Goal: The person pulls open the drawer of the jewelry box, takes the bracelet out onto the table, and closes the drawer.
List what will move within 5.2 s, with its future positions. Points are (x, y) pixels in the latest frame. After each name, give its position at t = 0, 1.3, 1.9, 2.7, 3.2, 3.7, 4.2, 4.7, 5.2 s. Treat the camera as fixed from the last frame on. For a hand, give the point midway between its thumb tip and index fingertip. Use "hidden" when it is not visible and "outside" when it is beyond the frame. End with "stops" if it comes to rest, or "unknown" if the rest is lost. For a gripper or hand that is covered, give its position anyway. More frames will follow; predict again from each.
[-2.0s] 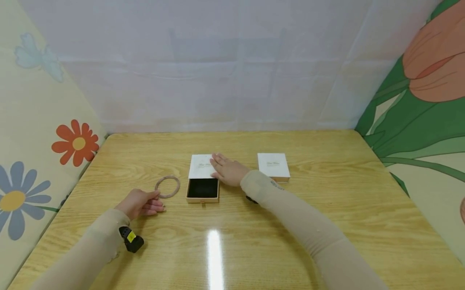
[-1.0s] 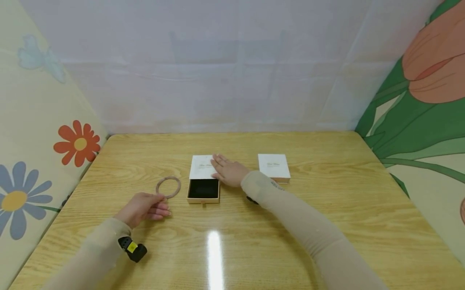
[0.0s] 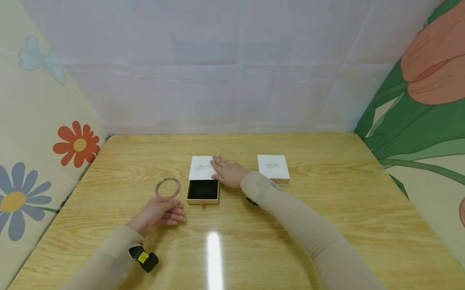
left hand: (182, 205) (200, 209) (204, 208) (209, 208) (210, 208) (209, 207) (209, 206) stops

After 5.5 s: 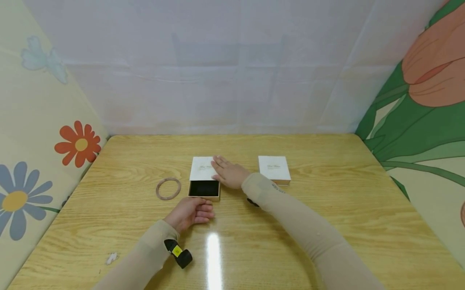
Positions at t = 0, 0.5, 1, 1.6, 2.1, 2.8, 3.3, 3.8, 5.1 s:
left hand: (210, 203) (210, 202) (210, 202) (210, 201) (210, 200) (210, 199) (211, 198) (211, 196) (211, 192)

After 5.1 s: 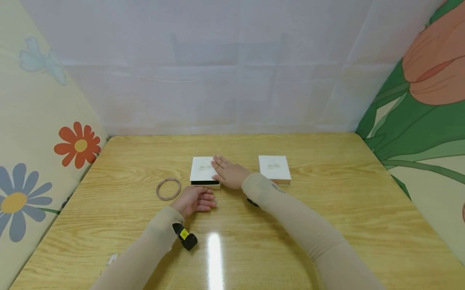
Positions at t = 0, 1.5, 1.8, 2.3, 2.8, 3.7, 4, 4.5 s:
left hand: (211, 192) (211, 186) (211, 189) (217, 191) (223, 177) (248, 173) (256, 172) (265, 170)

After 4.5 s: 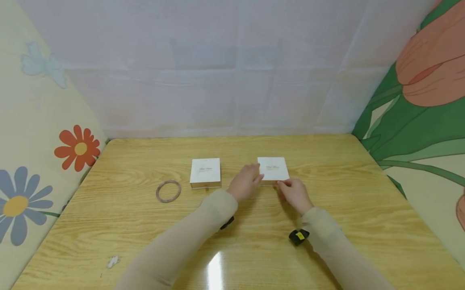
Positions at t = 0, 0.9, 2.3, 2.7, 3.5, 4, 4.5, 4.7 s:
left hand: (264, 171) (273, 165) unknown
right hand: (281, 187) (276, 189) (274, 190) (275, 192) (275, 194) stops

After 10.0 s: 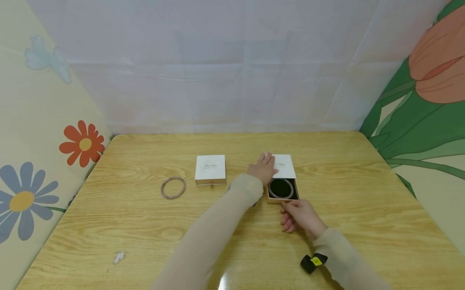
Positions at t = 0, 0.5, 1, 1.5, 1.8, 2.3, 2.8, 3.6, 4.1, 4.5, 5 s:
right hand: (283, 211) (286, 205) (284, 191) (280, 195) (279, 198) (277, 198) (278, 197) (284, 198) (285, 196) (288, 189) (296, 185)

